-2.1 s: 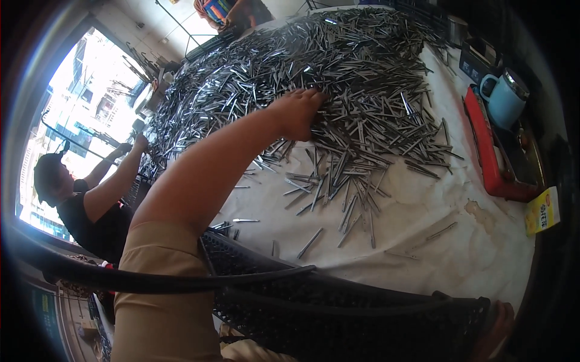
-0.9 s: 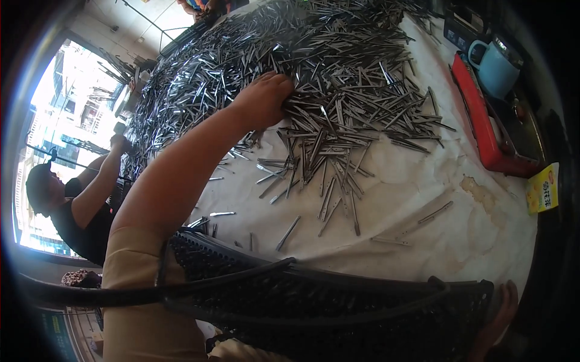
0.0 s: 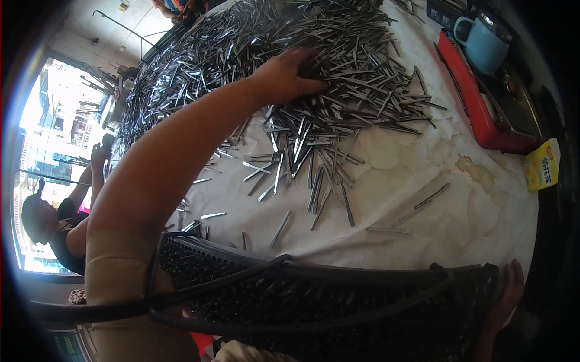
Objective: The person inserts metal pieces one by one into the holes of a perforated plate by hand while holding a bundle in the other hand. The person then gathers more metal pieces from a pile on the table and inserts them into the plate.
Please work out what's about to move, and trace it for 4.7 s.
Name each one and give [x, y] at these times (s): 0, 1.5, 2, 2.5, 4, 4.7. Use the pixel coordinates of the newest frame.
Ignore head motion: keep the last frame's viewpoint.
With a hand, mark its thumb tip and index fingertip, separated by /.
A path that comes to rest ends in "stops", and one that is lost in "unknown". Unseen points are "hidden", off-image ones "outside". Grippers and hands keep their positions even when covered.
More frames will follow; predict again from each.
bundle of metal pieces: [313, 83] [306, 111] [314, 106] [307, 72] outside outside
left hand: [327, 88]/[313, 53] [283, 118]/[278, 101] [293, 107]/[295, 95] [280, 93]/[297, 70] outside outside
right hand: [493, 283]/[512, 266] [500, 283]/[522, 267] [498, 284]/[520, 267] [496, 284]/[514, 268] outside outside

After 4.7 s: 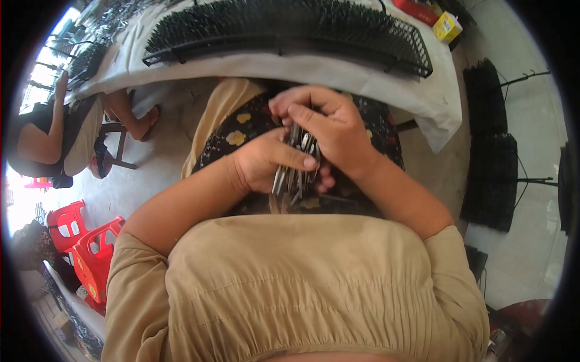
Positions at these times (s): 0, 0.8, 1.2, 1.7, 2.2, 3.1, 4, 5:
bundle of metal pieces: [295, 161] [254, 119] [275, 114] [272, 83] [293, 77] [288, 71] [311, 107] [309, 99]
thin metal piece: hidden hidden hidden [338, 61] [345, 25] hidden hidden hidden
left hand: [311, 164]/[328, 154] [264, 101]/[265, 95] [296, 108]/[289, 99] [292, 79]/[287, 76] [312, 72]/[308, 70] [306, 74]/[311, 72] [327, 122]/[323, 109] [326, 114]/[323, 97]
right hand: [291, 109]/[285, 112] [297, 159]/[290, 160] [331, 170]/[336, 164] [344, 69]/[337, 51] [348, 27]/[354, 15] [310, 111]/[302, 98] [359, 19]/[367, 13] [358, 16]/[361, 11]

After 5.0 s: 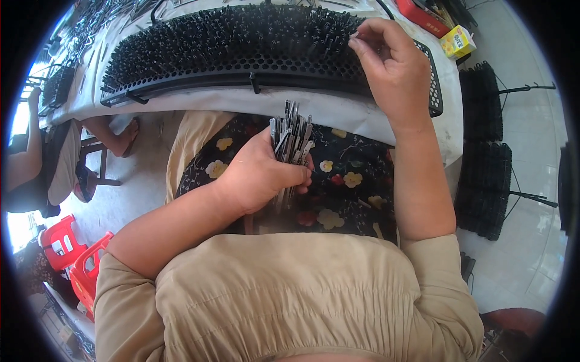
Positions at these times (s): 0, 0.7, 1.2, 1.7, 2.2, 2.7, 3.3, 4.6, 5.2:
bundle of metal pieces: [290, 152] [290, 150] [289, 150] [275, 139] [268, 133] [274, 133] [280, 134] [279, 178] [266, 121]
few thin metal pieces: [353, 36] [350, 42] [353, 47] [369, 58] [316, 122] [312, 127] [317, 130] hidden hidden
left hand: [310, 174]/[308, 147] [307, 175]/[304, 146] [306, 174]/[304, 144] [302, 155]/[293, 135] [296, 148]/[282, 122] [300, 149]/[286, 132] [301, 159]/[292, 131] [297, 210]/[304, 179] [290, 230]/[307, 206]
right hand: [360, 39]/[363, 32] [353, 47]/[357, 36] [360, 48]/[361, 40] [393, 51]/[401, 44] [328, 106]/[335, 98] [326, 111]/[331, 102] [330, 106]/[334, 96] [264, 186]/[256, 155] [268, 213]/[252, 175]

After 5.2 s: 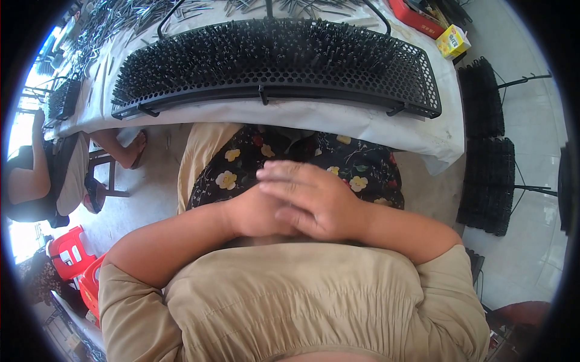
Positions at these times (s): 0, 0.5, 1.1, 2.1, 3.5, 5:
bundle of metal pieces: [277, 129] [260, 65] [285, 81] [283, 120] [279, 128] [282, 129]
few thin metal pieces: hidden hidden hidden [376, 79] [371, 63] hidden
left hand: [302, 232]/[316, 208] [310, 73]/[275, 34] [328, 101]/[320, 83] [306, 139]/[303, 132] [302, 146]/[298, 138] [303, 148]/[298, 141]
right hand: [280, 216]/[264, 181] [347, 66]/[309, 67] [341, 65]/[310, 56] [377, 73]/[385, 62] [386, 58]/[386, 52] [363, 59]/[357, 46]

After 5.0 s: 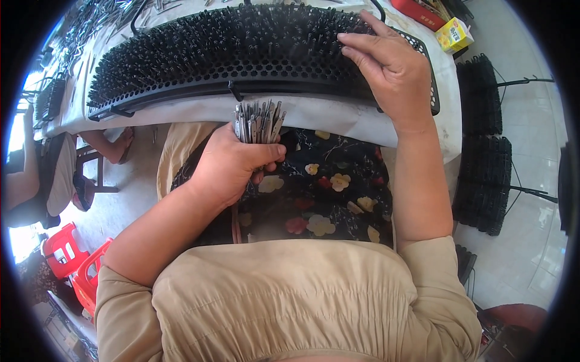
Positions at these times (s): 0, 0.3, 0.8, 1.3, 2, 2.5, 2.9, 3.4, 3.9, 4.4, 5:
bundle of metal pieces: [259, 129] [259, 129] [256, 136] [250, 130] [252, 128] [251, 128] [250, 129] [198, 136] [194, 130] [188, 131] [198, 129]
few thin metal pieces: hidden hidden [292, 128] [331, 99] [378, 44] [377, 47] [392, 48] [221, 44] hidden hidden hidden
thin metal piece: hidden hidden hidden hidden hidden hidden hidden hidden [217, 116] [211, 120] [256, 45]
left hand: [282, 149]/[277, 141] [279, 148]/[277, 137] [284, 155]/[288, 142] [278, 148]/[274, 139] [278, 146]/[275, 141] [275, 145]/[273, 138] [273, 145]/[272, 137] [223, 148]/[222, 140] [214, 143]/[215, 133] [209, 141]/[213, 128] [216, 142]/[221, 131]
right hand: [352, 49]/[345, 35] [344, 51]/[335, 33] [285, 140]/[286, 128] [330, 87]/[338, 67] [377, 51]/[383, 34] [376, 50]/[384, 37] [390, 54]/[395, 39] [216, 41]/[225, 22] [241, 61]/[236, 53] [210, 109]/[215, 102] [265, 40]/[273, 27]

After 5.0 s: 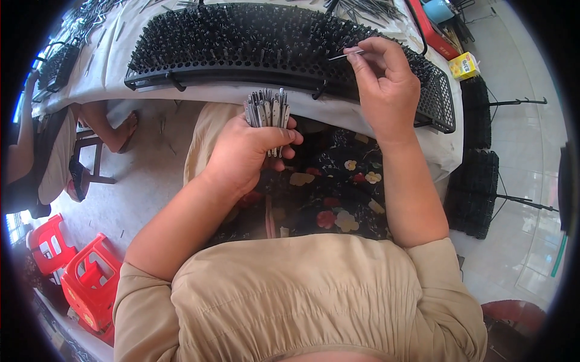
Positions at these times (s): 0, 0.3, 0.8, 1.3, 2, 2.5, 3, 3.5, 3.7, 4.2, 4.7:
bundle of metal pieces: [268, 117] [270, 118] [271, 122] [268, 119] [274, 117] [274, 118] [271, 116] [280, 123] [287, 127] [288, 127] [299, 127]
thin metal piece: [345, 55] [334, 48] hidden hidden hidden hidden hidden hidden hidden hidden hidden
few thin metal pieces: hidden hidden hidden [316, 111] [353, 56] [340, 54] hidden hidden hidden hidden hidden
thin metal piece: hidden hidden hidden hidden hidden hidden hidden [344, 88] [371, 60] hidden hidden
thin metal piece: hidden hidden hidden hidden hidden hidden hidden hidden hidden [310, 118] [374, 59]
left hand: [291, 133]/[290, 123] [291, 134]/[290, 124] [297, 142]/[300, 128] [295, 135]/[298, 122] [294, 134]/[295, 125] [294, 133]/[294, 126] [293, 133]/[293, 126] [302, 144]/[303, 131] [305, 145]/[304, 131] [310, 144]/[310, 132] [317, 145]/[318, 137]
right hand: [354, 54]/[364, 46] [335, 54]/[339, 44] [304, 114]/[301, 102] [314, 103]/[319, 87] [352, 59]/[361, 50] [347, 59]/[353, 50] [346, 62]/[350, 53] [353, 79]/[358, 74] [380, 60]/[387, 59] [317, 122]/[317, 111] [374, 60]/[385, 57]

